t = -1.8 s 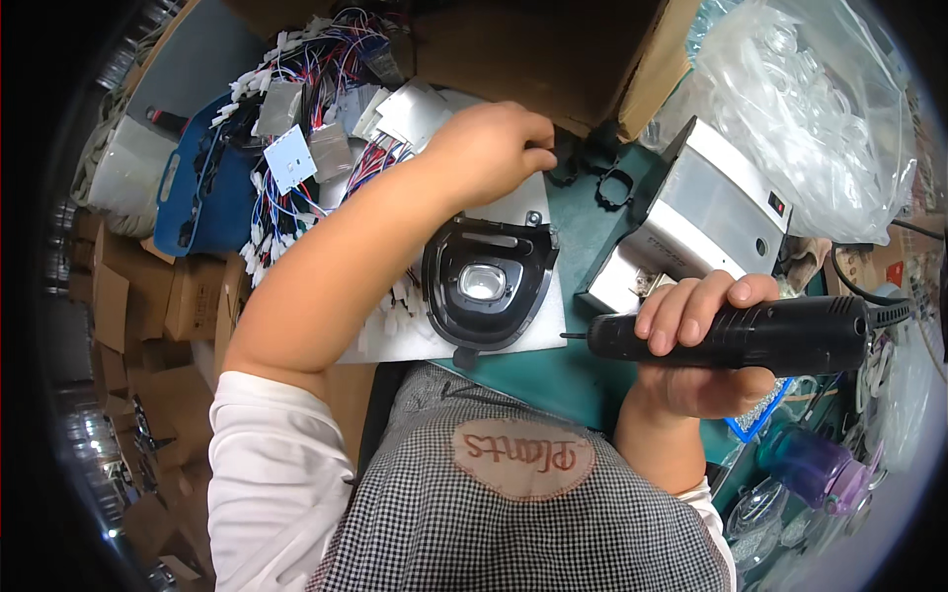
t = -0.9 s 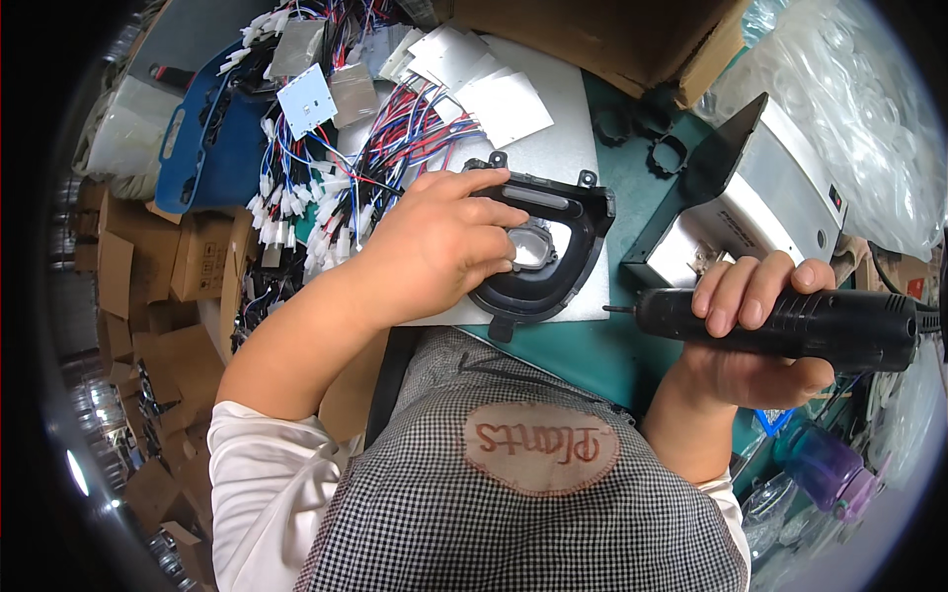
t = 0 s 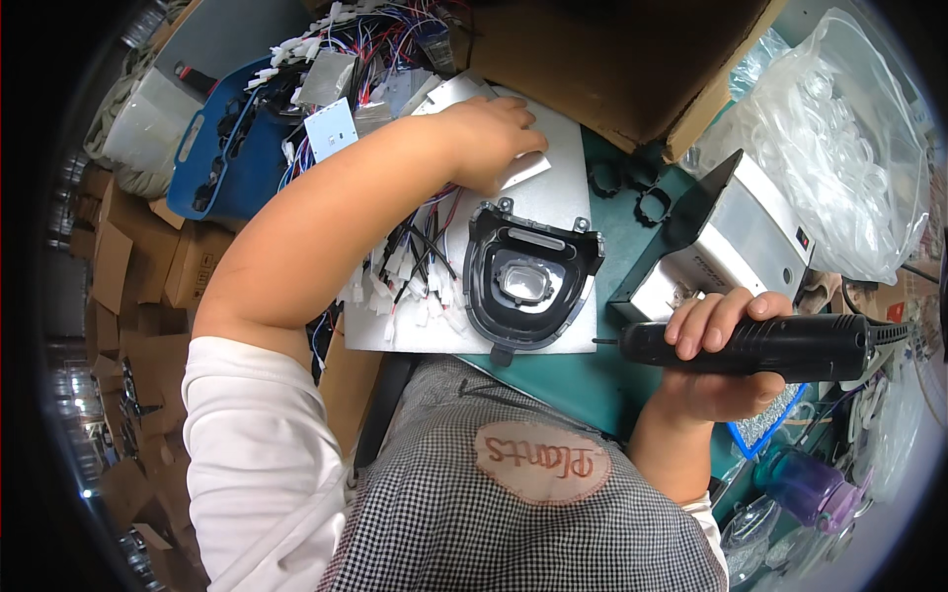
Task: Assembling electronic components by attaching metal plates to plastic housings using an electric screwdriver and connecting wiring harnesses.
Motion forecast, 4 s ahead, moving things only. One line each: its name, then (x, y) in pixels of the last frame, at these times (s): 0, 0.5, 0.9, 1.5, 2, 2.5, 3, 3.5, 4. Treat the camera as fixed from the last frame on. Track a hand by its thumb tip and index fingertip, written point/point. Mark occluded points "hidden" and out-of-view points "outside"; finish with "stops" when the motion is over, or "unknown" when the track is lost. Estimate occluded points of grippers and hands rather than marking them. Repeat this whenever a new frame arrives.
black electric screwdriver: (748, 345) (748, 348) (745, 362) (798, 437) (789, 424) (768, 385) (699, 355) (659, 312) (698, 329)
black plastic lamp housing: (529, 281) (529, 281) (529, 281) (529, 281) (529, 281) (529, 281) (545, 289) (547, 286) (556, 290)
metal LED plate with wires: (520, 164) (296, 42) (265, 74) (227, 124) (449, 249) (470, 281) (534, 275) (539, 275) (549, 281)
left hand: (490, 186)/(544, 146) (349, 60)/outside (279, 51)/(187, 28) (148, 163)/(269, 67) (436, 332)/(461, 192) (469, 331)/(489, 237) (538, 309)/(546, 234) (536, 309)/(552, 236) (547, 319)/(562, 243)
right hand: (782, 404)/(760, 299) (787, 408)/(768, 302) (784, 418)/(770, 311) (811, 525)/(855, 402) (783, 504)/(837, 381) (759, 440)/(789, 320) (733, 495)/(742, 293) (674, 427)/(670, 243) (688, 433)/(716, 270)

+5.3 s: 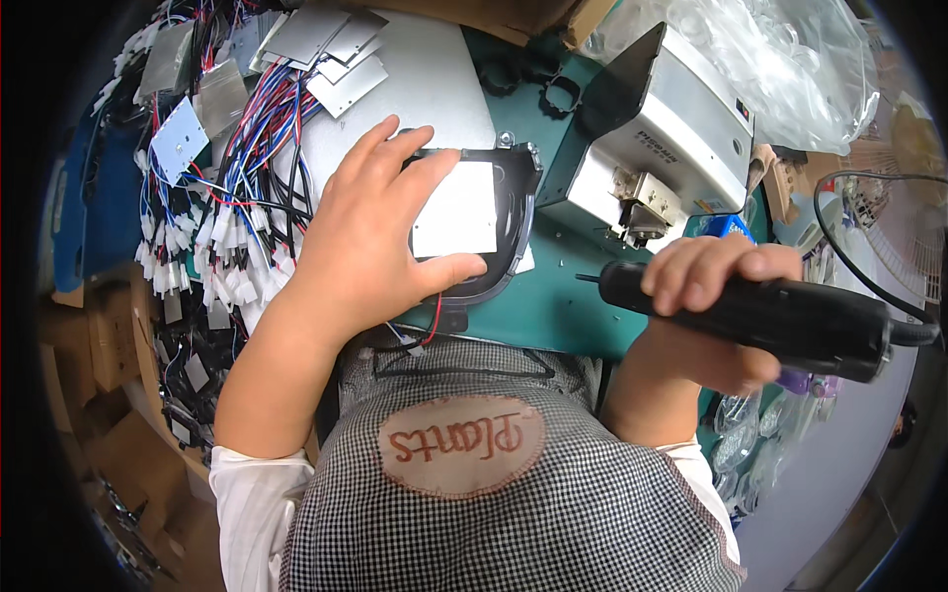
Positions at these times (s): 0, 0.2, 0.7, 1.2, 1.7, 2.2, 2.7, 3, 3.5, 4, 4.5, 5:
black electric screwdriver: (745, 314) (706, 297) (780, 345) (768, 330) (670, 290) (533, 217) (432, 202) (576, 210) (755, 217) (731, 203) (692, 225) (719, 216)
black plastic lamp housing: (467, 222) (471, 218) (450, 201) (450, 201) (469, 213) (481, 210) (481, 207) (499, 195) (157, 334) (176, 310) hidden hidden
metal LED plate with wires: (456, 210) (461, 205) (449, 200) (449, 200) (472, 202) (483, 201) (479, 193) (500, 191) (154, 352) (169, 304) hidden hidden
left hand: (459, 262)/(451, 154) (460, 256)/(453, 154) (539, 298)/(550, 263) (514, 299)/(516, 309) (436, 256)/(426, 143) (443, 257)/(437, 160) (446, 252)/(436, 162) (453, 257)/(437, 165) (157, 381)/(158, 376) (176, 412)/(184, 407) (146, 193)/(151, 173) outside
right hand: (767, 413)/(773, 256) (696, 358)/(708, 252) (829, 473)/(872, 330) (853, 448)/(862, 293) (762, 511)/(764, 191) (586, 423)/(546, 102) (409, 381)/(383, 128) (692, 346)/(602, 74) (853, 307)/(794, 161) (832, 249)/(765, 130) (750, 273)/(693, 174) (741, 270)/(675, 192)

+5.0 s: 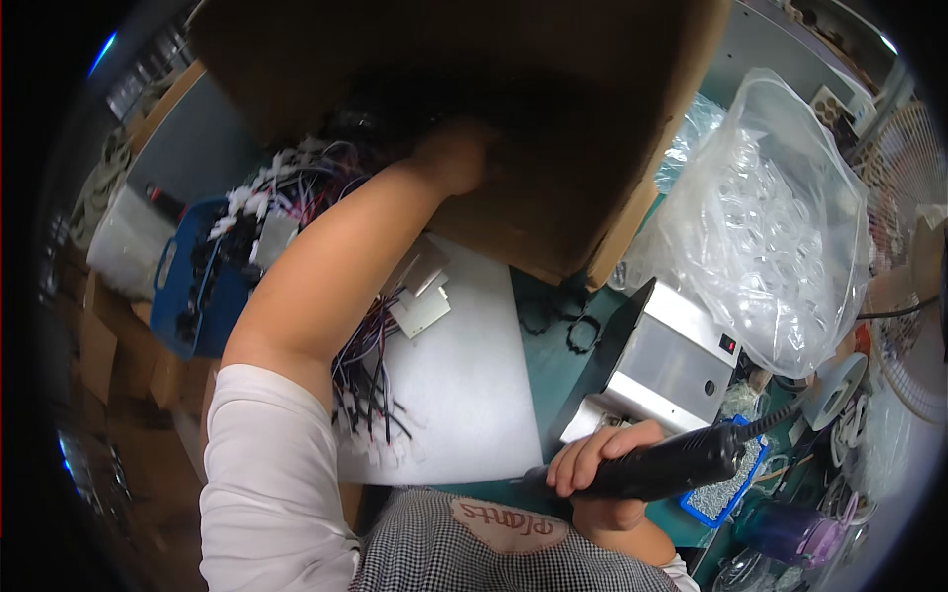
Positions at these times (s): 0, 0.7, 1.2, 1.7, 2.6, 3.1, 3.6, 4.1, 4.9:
black electric screwdriver: (644, 469) (653, 468) (679, 525) (699, 509) (681, 498) (644, 486) (642, 483) (640, 477) (652, 469)
clear plastic lens: hidden hidden hidden hidden (552, 340) (456, 428) stops
left hand: (494, 168)/(495, 134) (494, 177)/(495, 165) (476, 488)/(464, 458) (750, 231)/(760, 223) (542, 322)/(540, 305) (441, 412)/(438, 409) (441, 433)/(446, 411) (458, 456)/(458, 427) (520, 323)/(517, 311)
right hand: (641, 513)/(620, 447) (633, 509)/(614, 450) (666, 569)/(663, 494) (660, 567)/(677, 482) (696, 542)/(674, 457) (684, 543)/(663, 442) (683, 540)/(663, 437) (679, 534)/(659, 433) (684, 510)/(655, 428)

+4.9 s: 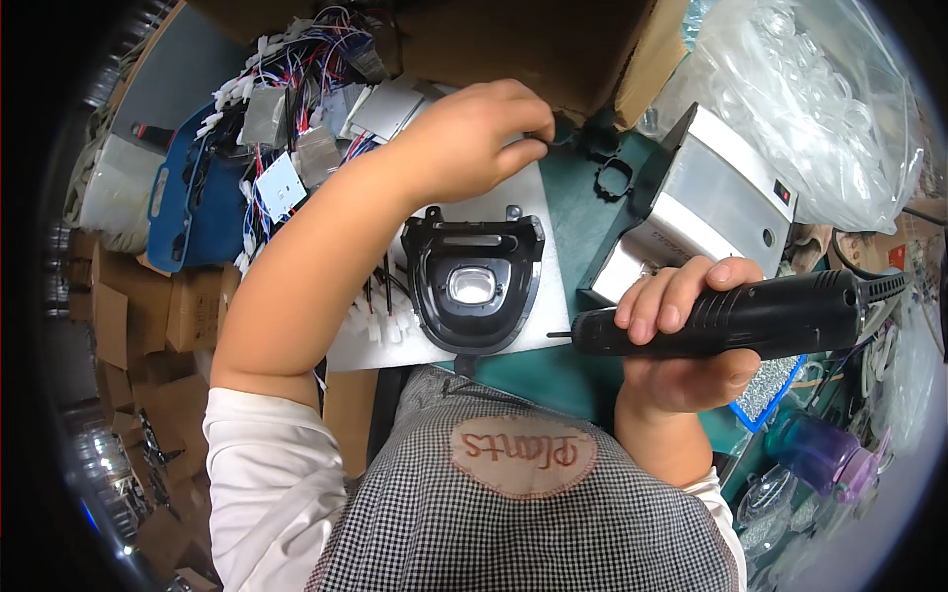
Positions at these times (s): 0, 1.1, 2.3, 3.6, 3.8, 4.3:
black electric screwdriver: (718, 320) (704, 323) (706, 317) (786, 416) (779, 419) (702, 396)
black plastic retaining ring: (558, 130) (483, 287) (473, 284) (473, 284) (473, 284) hidden
metal LED plate with wires: (387, 110) (387, 110) (385, 116) (352, 264) (351, 267) (442, 281)
left hand: (541, 156)/(537, 143) (460, 312)/(461, 296) (373, 148)/(380, 73) (311, 342)/(364, 201) (311, 344)/(366, 206) (446, 315)/(442, 236)
right hand: (762, 379)/(716, 267) (762, 385)/(721, 265) (745, 362)/(712, 262) (779, 519)/(840, 371) (767, 514)/(832, 360) (741, 525)/(754, 324)

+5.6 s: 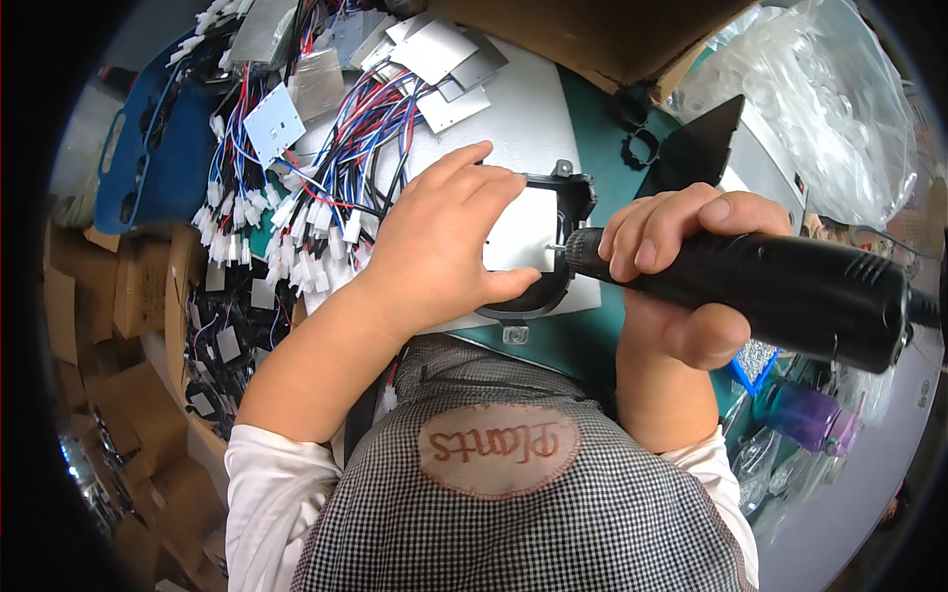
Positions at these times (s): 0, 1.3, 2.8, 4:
black electric screwdriver: (741, 281) (767, 310) (685, 287) (749, 300)
black plastic lamp housing: (527, 244) (541, 266) (540, 264) hidden
metal LED plate with wires: (520, 231) (537, 251) (543, 245) hidden
left hand: (516, 268)/(519, 186) (504, 292)/(522, 197) (530, 292)/(526, 206) (176, 336)/(176, 323)
right hand: (708, 378)/(709, 200) (824, 450)/(821, 253) (722, 418)/(697, 218) (829, 353)/(778, 250)

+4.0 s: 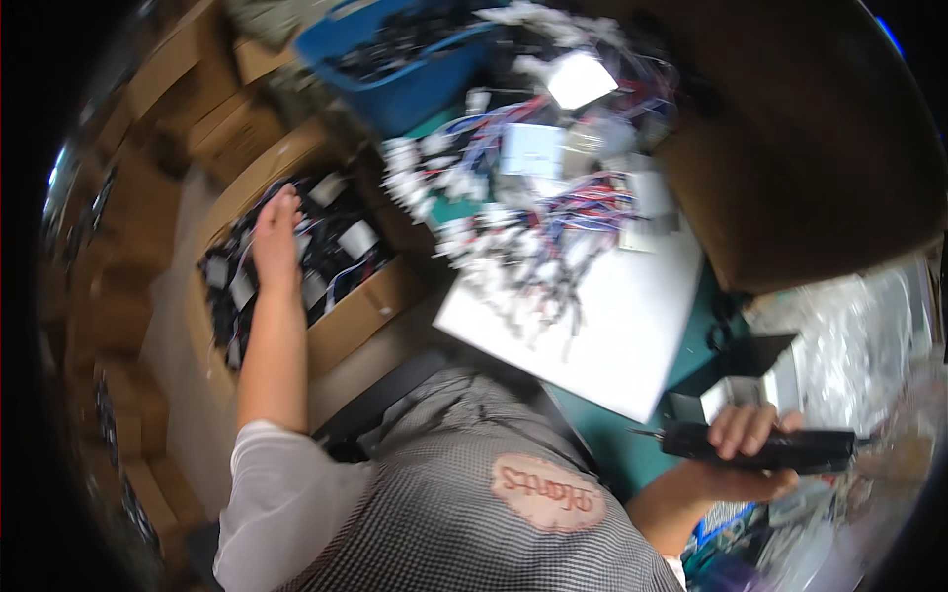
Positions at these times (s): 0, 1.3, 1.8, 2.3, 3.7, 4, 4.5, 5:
black electric screwdriver: (758, 447) (757, 440) (772, 458) (777, 468) (684, 337) stops
black plastic lamp housing: hidden hidden (735, 296) (635, 346) (636, 330) (634, 328) (630, 331) (645, 342)
left hand: (286, 198)/(291, 188) (666, 64)/(669, 51) (683, 303)/(714, 301) (567, 380)/(606, 375) (621, 334)/(631, 307) (620, 338)/(629, 312) (620, 340)/(621, 310) (630, 350)/(632, 318)
right hand: (795, 481)/(787, 422) (755, 459)/(744, 413) (778, 491)/(766, 434) (785, 522)/(789, 449) (631, 363)/(647, 334) (628, 363)/(644, 339) (627, 374)/(645, 348) (652, 392)/(663, 360)

